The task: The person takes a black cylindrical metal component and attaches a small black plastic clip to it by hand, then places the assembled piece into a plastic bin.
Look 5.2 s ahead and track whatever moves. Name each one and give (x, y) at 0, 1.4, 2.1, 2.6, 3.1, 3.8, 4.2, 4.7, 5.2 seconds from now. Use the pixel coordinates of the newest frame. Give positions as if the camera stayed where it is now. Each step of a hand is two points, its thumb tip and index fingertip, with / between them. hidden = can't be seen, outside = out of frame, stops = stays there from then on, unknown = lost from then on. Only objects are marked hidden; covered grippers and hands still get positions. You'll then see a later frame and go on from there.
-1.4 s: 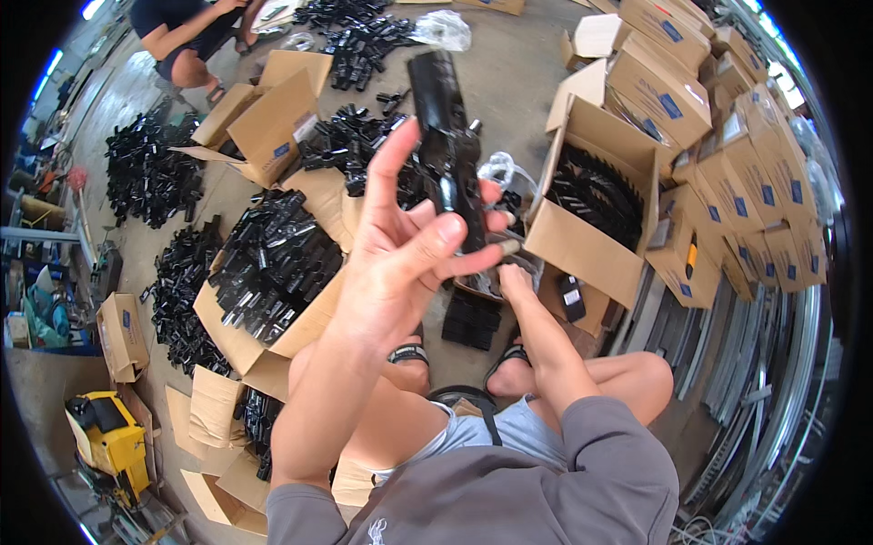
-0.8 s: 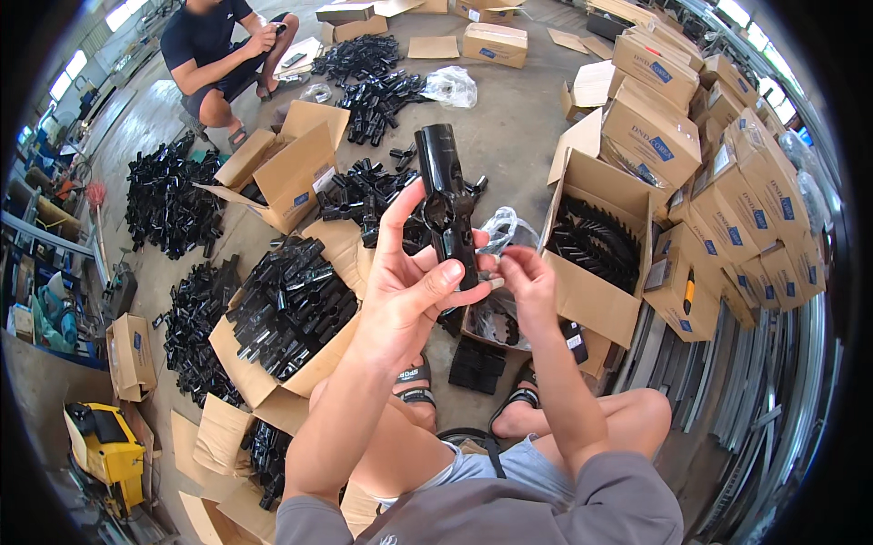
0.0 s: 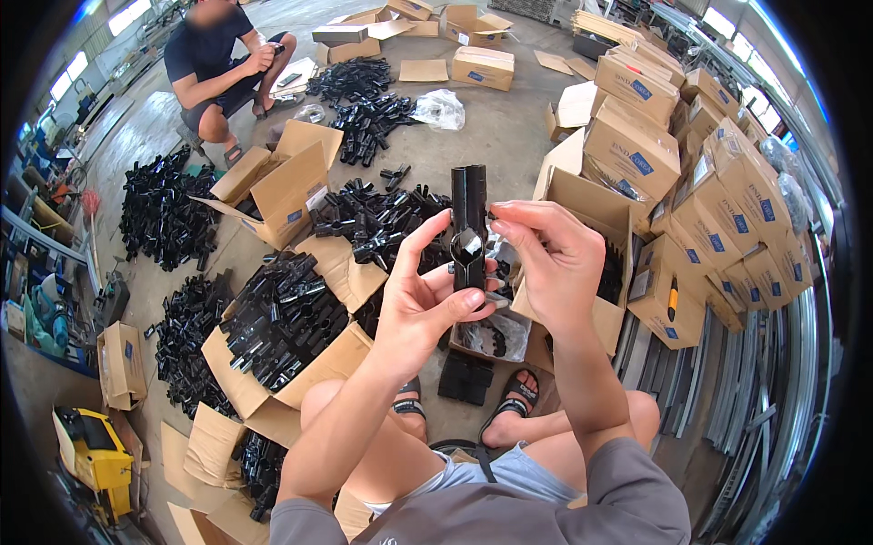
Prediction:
black metal pipe joint: (469, 234) (480, 233) (472, 235) (492, 236) (493, 240) (498, 245) (510, 250) (513, 252) (463, 246)
left hand: (484, 295)/(444, 215) (489, 294)/(454, 218) (481, 295)/(452, 224) (493, 296)/(471, 228) (496, 300)/(476, 230) (499, 304)/(480, 233) (506, 312)/(492, 239) (511, 313)/(497, 241) (462, 309)/(442, 219)
right hand: (504, 221)/(500, 207) (501, 220)/(505, 210) (504, 228)/(506, 218) (516, 232)/(518, 223) (520, 233)/(523, 224) (526, 227)/(524, 235) (537, 229)/(530, 247) (542, 236)/(532, 247) (579, 219)/(548, 269)

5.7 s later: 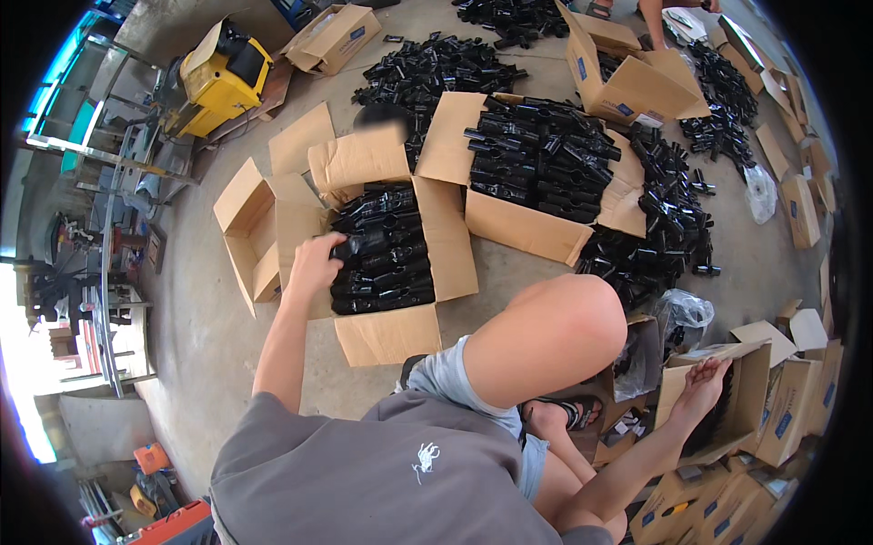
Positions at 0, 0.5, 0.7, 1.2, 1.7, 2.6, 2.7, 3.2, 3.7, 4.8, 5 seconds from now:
black metal pipe joint: (360, 247) (404, 255) (407, 258) hidden hidden hidden hidden hidden hidden hidden hidden
black metal pipe joint: hidden hidden hidden hidden hidden (589, 341) (617, 335) (700, 389) (693, 378) (694, 393) (694, 398)
left hand: (344, 261)/(348, 239) (390, 271)/(393, 245) (396, 275)/(396, 252) (384, 273)/(377, 248) (378, 243)/(378, 248) (555, 217)/(546, 167) (624, 289)/(652, 249) (671, 393)/(689, 373) (664, 387)/(675, 369) (663, 409)/(672, 397) (662, 415)/(672, 397)
right hand: (729, 360)/(711, 364) (705, 355)/(686, 359) (692, 353)/(673, 357) (644, 349)/(632, 357) (582, 368)/(586, 368) (588, 349)/(587, 351) (614, 343)/(610, 340) (690, 394)/(690, 389) (690, 390)/(692, 373) (695, 402)/(697, 374) (695, 407)/(701, 376)

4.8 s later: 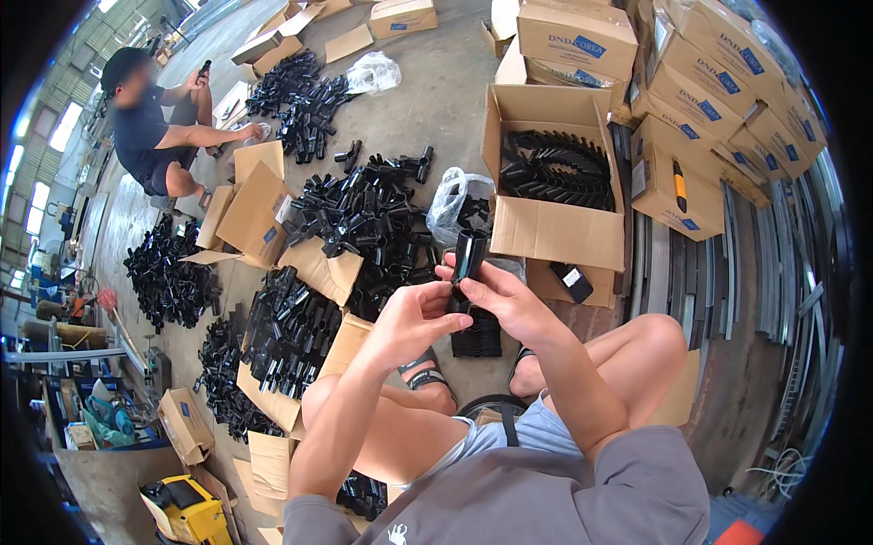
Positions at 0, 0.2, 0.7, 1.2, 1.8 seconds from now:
left hand: (468, 319)/(468, 297) (474, 323)/(470, 296) (471, 326)/(462, 299) (469, 331)/(462, 309) (449, 321)/(439, 307)
right hand: (465, 279)/(446, 263) (469, 281)/(449, 259) (475, 270)/(468, 251) (471, 276)/(466, 257) (488, 231)/(475, 218)

